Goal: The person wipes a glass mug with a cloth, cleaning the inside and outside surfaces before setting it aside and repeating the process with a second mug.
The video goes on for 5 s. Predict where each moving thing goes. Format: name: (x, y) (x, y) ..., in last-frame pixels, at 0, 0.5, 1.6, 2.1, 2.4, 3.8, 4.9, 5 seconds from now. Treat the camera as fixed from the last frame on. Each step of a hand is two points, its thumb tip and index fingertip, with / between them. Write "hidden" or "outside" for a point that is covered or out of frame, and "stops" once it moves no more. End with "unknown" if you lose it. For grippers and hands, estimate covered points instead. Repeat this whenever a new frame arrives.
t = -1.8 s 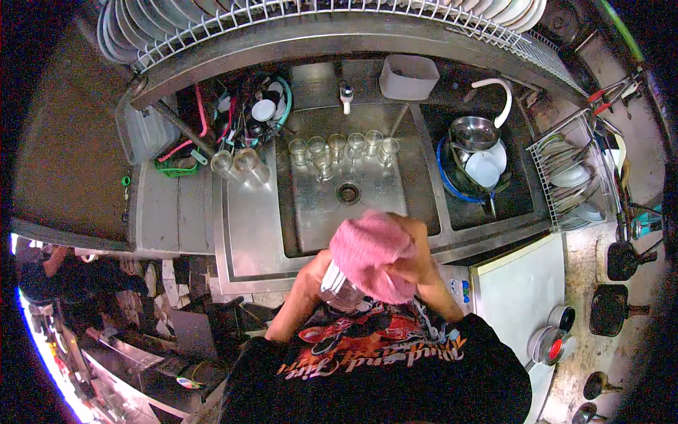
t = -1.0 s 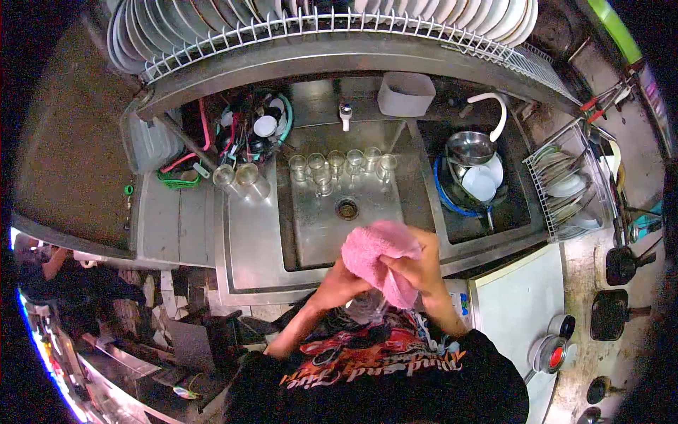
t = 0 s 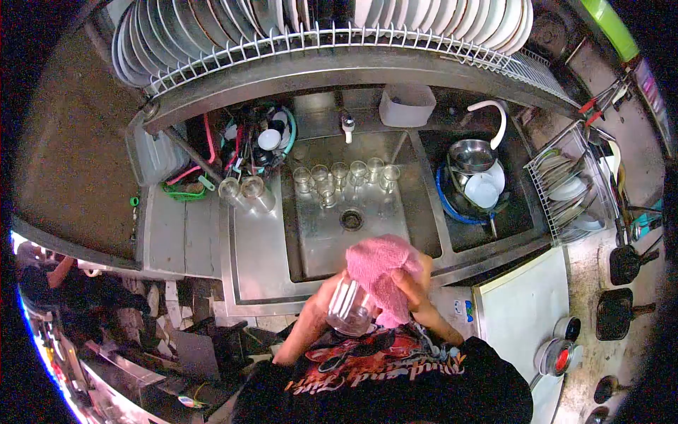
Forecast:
clear glass mug: (355, 301) (366, 287) hidden (338, 265) (335, 263) (352, 286) (391, 296) (393, 295)
pink cloth: (386, 275) (426, 239) (363, 260) (387, 260) (384, 253) (380, 256) (425, 242) (428, 238)
left hand: (354, 267)/(371, 274) (359, 263)/(383, 272) (336, 250)/(315, 230) (348, 280)/(334, 229) (360, 288)/(320, 239) (362, 300)/(359, 254) (393, 287)/(401, 276) (394, 286)/(406, 273)
right hand: (395, 270)/(386, 243) (442, 228)/(423, 216) (371, 264)/(377, 238) (390, 246)/(388, 237) (387, 275)/(387, 244) (415, 249)/(393, 235) (409, 265)/(408, 251) (410, 264)/(408, 252)

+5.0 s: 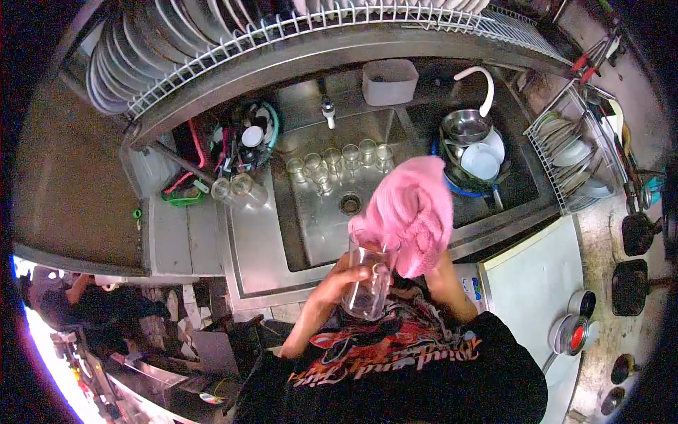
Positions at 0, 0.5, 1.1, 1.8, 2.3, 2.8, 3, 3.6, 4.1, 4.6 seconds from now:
clear glass mug: (368, 279) (366, 268) (389, 265) (384, 283) (390, 247) (379, 249) (383, 253) (368, 232) (382, 270) (385, 253)
pink cloth: (410, 216) (387, 229) (398, 226) (391, 237) (405, 210) (398, 223) (396, 230) (422, 217) (398, 231) (408, 234)
left hand: (364, 270)/(384, 256) (352, 240)/(383, 247) (394, 258)/(382, 244) (381, 258)/(383, 248) (401, 266)/(374, 233) (406, 262)/(371, 218) (407, 275)/(371, 221) (367, 246)/(357, 209) (358, 240)/(371, 233) (374, 235)/(374, 220)
right hand: (392, 245)/(390, 233) (388, 213)/(382, 209) (404, 213)/(395, 206) (400, 240)/(400, 218) (409, 239)/(406, 221) (416, 255)/(413, 236) (420, 264)/(417, 244) (429, 216)/(413, 212) (397, 241)/(401, 209) (403, 221)/(405, 210)

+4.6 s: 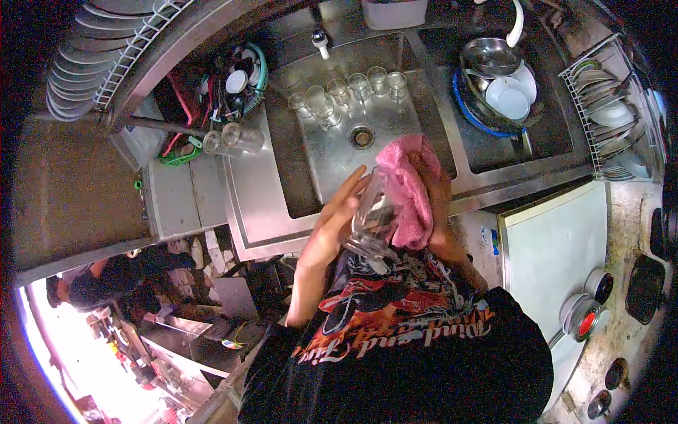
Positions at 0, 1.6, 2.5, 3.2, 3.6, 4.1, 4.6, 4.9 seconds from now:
clear glass mug: (373, 215) (308, 200) (310, 162) (316, 175) (323, 171) (392, 207) (366, 212) (353, 208)
pink cloth: (407, 189) (379, 212) (365, 201) (399, 224) (457, 190) (429, 177) (465, 176) (406, 201)
left hand: (350, 200)/(361, 172) (336, 214)/(318, 158) (279, 149)/(312, 138) (270, 180)/(321, 131) (285, 185)/(318, 142) (397, 229)/(399, 186) (323, 170)/(394, 189) (304, 167)/(375, 173)
right hand: (400, 173)/(405, 157) (378, 210)/(367, 190) (377, 229)/(362, 201) (405, 264)/(384, 243) (463, 254)/(431, 238) (438, 197)/(413, 194) (423, 179)/(406, 188) (407, 168)/(392, 179)

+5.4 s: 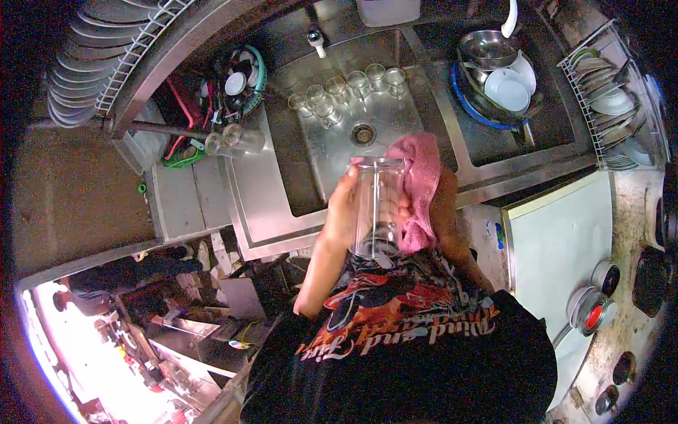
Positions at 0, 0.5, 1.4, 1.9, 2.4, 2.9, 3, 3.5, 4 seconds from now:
clear glass mug: (378, 207) (378, 236) (371, 235) (375, 231) (377, 229) (375, 230) (377, 236) (372, 230) (367, 220)
pink cloth: (417, 189) (422, 179) (378, 194) (385, 188) (388, 182) (418, 170) (396, 171) (415, 170) (388, 186)
left hand: (346, 163)/(395, 177) (366, 194)/(401, 203) (357, 192)/(392, 202) (359, 191)/(392, 207) (369, 188)/(391, 206) (350, 194)/(391, 203) (353, 204)/(390, 205) (376, 241)/(385, 202) (373, 256)/(370, 196)
right hand: (419, 155)/(394, 165) (395, 187)/(391, 161) (375, 197)/(371, 169) (375, 181)/(387, 162) (391, 176)/(387, 162) (439, 146)/(418, 134) (412, 175)/(392, 160) (402, 166)/(395, 139) (377, 172)/(377, 152)

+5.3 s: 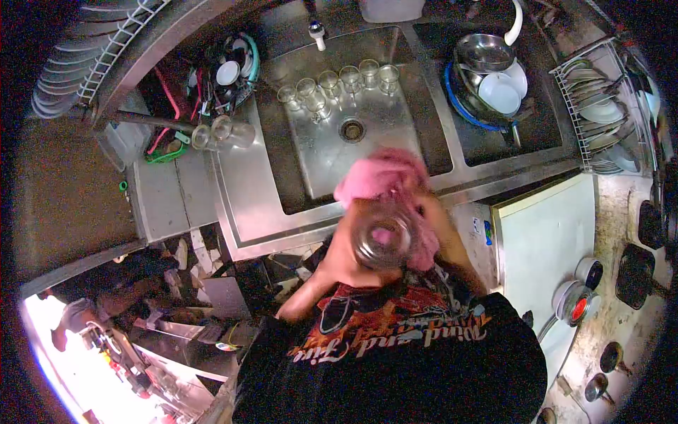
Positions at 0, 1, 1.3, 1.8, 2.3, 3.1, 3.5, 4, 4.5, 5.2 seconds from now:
clear glass mug: (383, 235) (300, 223) (303, 231) (323, 234) (321, 236) (312, 230) (296, 201) (278, 203) (286, 197) (295, 217)
pink cloth: (388, 193) (392, 182) (328, 180) (357, 190) (353, 195) (355, 196) (358, 207) (323, 241) (355, 205) (328, 208)
left hand: (388, 272)/(380, 208) (253, 207)/(308, 192) (264, 218)/(309, 188) (294, 212)/(339, 202) (295, 213)/(336, 203) (275, 194)/(327, 198) (259, 186)/(296, 174) (246, 193)/(294, 183) (273, 199)/(289, 180) (262, 197)/(300, 177)
right hand: (394, 176)/(385, 148) (391, 157)/(394, 152) (326, 189)/(339, 159) (348, 186)/(356, 164) (344, 191)/(351, 171) (349, 187)/(356, 164) (354, 209)/(369, 179) (319, 262)/(310, 221) (345, 235)/(349, 195) (316, 235)/(326, 167)

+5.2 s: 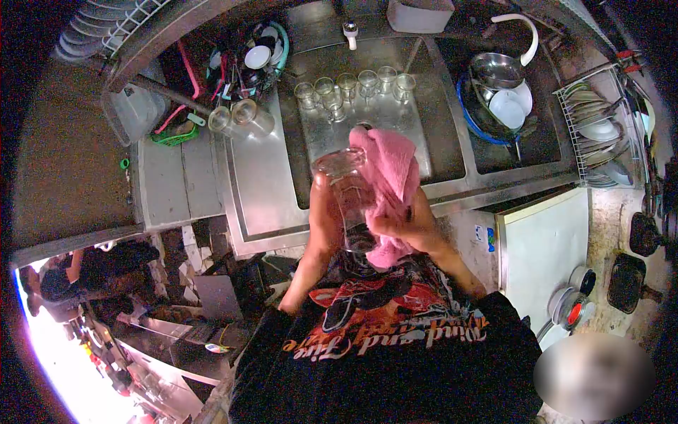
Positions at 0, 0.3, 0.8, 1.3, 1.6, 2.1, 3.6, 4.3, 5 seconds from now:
clear glass mug: (349, 197) (353, 201) (333, 189) (324, 199) (333, 203) (315, 184) (382, 218) (361, 204) (323, 186)
pink cloth: (389, 189) (393, 177) (374, 180) (379, 190) (377, 179) (372, 191) (405, 196) (507, 186) (494, 183)
left hand: (315, 173)/(349, 160) (332, 173)/(356, 164) (311, 178)/(327, 155) (264, 184)/(331, 157) (281, 178)/(333, 164) (326, 191)/(302, 168) (397, 248)/(383, 200) (377, 230)/(359, 192) (342, 209)/(318, 171)
right hand: (377, 214)/(386, 149) (381, 195)/(395, 148) (358, 215)/(372, 150) (383, 179)/(380, 157) (373, 182)/(370, 151) (364, 191)/(365, 164) (398, 188)/(395, 174) (503, 176)/(517, 174) (489, 168)/(506, 155)

